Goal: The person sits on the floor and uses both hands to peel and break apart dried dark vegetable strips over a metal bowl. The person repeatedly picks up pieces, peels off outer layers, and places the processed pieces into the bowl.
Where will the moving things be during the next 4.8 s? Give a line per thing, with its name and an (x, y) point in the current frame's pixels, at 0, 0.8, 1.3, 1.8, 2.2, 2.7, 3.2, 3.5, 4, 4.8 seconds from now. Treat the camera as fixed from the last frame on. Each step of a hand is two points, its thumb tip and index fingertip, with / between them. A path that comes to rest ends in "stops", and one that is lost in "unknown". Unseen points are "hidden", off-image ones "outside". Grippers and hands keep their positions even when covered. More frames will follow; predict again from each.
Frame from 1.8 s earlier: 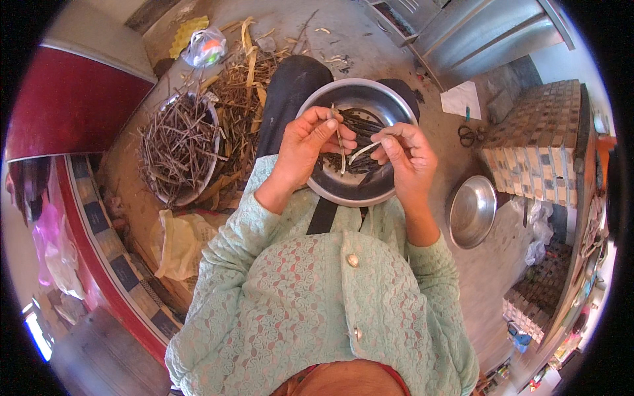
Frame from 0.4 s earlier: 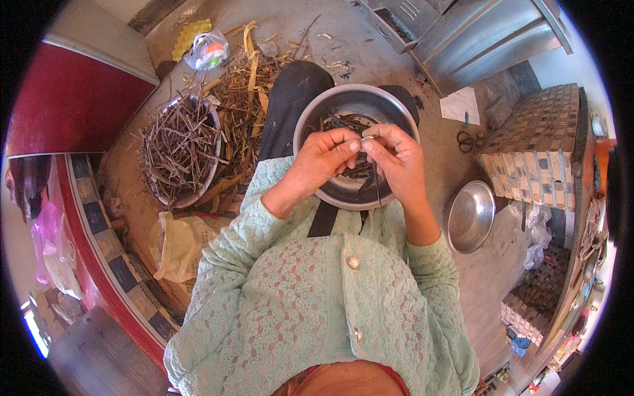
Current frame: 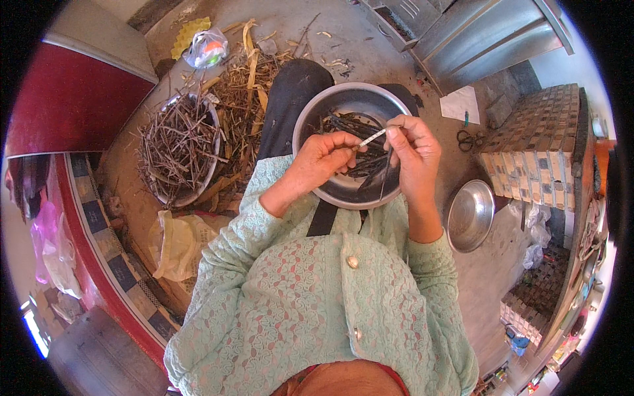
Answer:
split dried bean pod: (373, 137) (379, 137) (372, 138) (364, 141) (239, 106) hidden hidden hidden hidden hidden
dark dried bean pod: hidden hidden hidden hidden hidden (365, 157) (368, 143) (351, 145) (336, 125) (368, 149)
left hand: (352, 150)/(363, 150) (354, 150)/(359, 147) (358, 151)/(360, 150) (369, 162)/(373, 146) (251, 112)/(256, 109) (293, 123)/(297, 112) (360, 157)/(359, 150) (340, 134)/(345, 131) (339, 127)/(335, 133) (364, 163)/(362, 159)
right hand: (391, 130)/(389, 124) (398, 134)/(399, 124) (387, 136)/(388, 127) (380, 138)/(380, 126) (377, 176)/(376, 172) (372, 165)/(372, 158) (378, 141)/(380, 142) (389, 141)/(389, 138) (334, 208)/(343, 202) (371, 151)/(373, 154)

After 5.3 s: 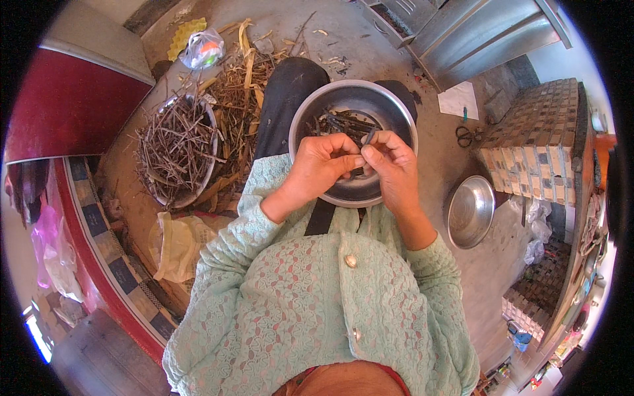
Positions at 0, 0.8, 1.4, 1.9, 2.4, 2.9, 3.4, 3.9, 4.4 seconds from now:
dark dried bean pod: (365, 145) (353, 150) (350, 162) (352, 157) (354, 158) (350, 164) (346, 164) (350, 161) (353, 159)
left hand: (360, 160)/(358, 160) (348, 151)/(350, 146) (343, 160)/(343, 159) (347, 157)/(350, 153) (347, 159)/(349, 156) (341, 165)/(339, 165) (338, 161)/(341, 162) (341, 157)/(345, 157) (348, 155)/(348, 155)
right hand: (366, 148)/(369, 146) (354, 158)/(357, 155) (347, 172)/(356, 167) (352, 165)/(360, 163) (354, 167)/(362, 165) (350, 173)/(359, 171) (345, 172)/(355, 170) (355, 165)/(355, 165) (357, 161)/(359, 161)

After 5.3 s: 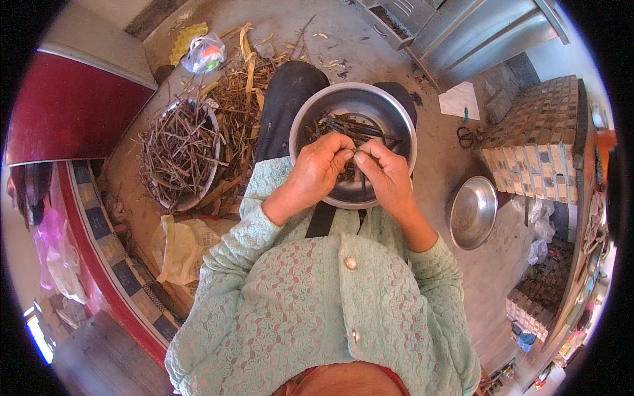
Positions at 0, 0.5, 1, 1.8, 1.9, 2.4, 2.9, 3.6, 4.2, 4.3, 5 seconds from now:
dark dried bean pod: (357, 156) (358, 156) (362, 159) (358, 163) (358, 161) (366, 154) (367, 153) (367, 153) (361, 147) (361, 148) (366, 146)
left hand: (349, 153)/(348, 151) (345, 151)/(345, 151) (361, 170)/(356, 164) (357, 172)/(350, 173) (357, 171)/(351, 171) (361, 172)/(355, 169) (361, 168)/(355, 163) stops
right hand: (359, 155)/(358, 162) (367, 152)/(361, 153) (368, 150)/(367, 150) (370, 146)/(360, 148) (368, 147)/(358, 147) (373, 147)/(369, 140) (372, 145)/(372, 139) (373, 140)/(369, 138) (362, 151)/(361, 136) (361, 154)/(359, 135) (366, 157)/(368, 122)

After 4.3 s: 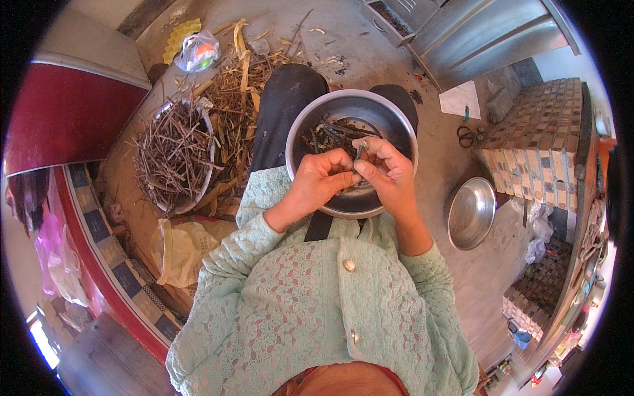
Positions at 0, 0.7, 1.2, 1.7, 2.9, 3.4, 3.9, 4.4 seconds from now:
dark dried bean pod: (358, 158) (363, 157) (357, 156) (360, 152) (372, 154) (361, 162) (363, 162) (370, 155)
left hand: (356, 177)/(349, 178) (361, 177)/(350, 176) (349, 168)/(340, 169) (355, 172)/(351, 169) (349, 164)/(354, 158) (345, 171)/(350, 164) (340, 165)/(346, 164) (338, 160)/(347, 153)
right hand: (358, 165)/(357, 146) (363, 168)/(365, 131) (364, 172)/(367, 129) (363, 162)/(363, 157) (374, 156)/(373, 152) (359, 166)/(359, 159) (360, 167)/(362, 160) (377, 156)/(375, 153)

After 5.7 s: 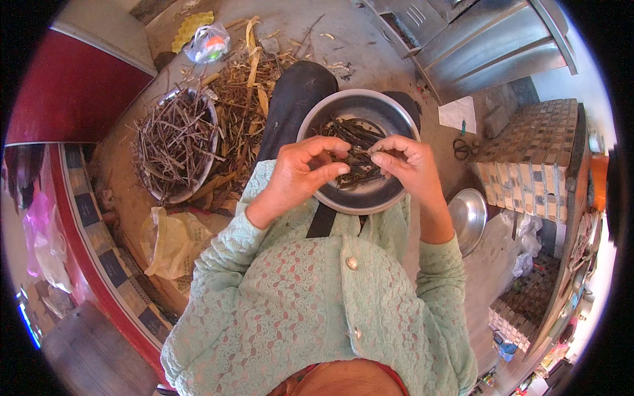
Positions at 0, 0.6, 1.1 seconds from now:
dark dried bean pod: (361, 153) (350, 159) (338, 162)
left hand: (342, 165)/(344, 145) (341, 153)/(346, 149) (336, 148)/(335, 144)
right hand: (374, 158)/(374, 156) (372, 157)/(368, 155) (374, 109)/(360, 94)

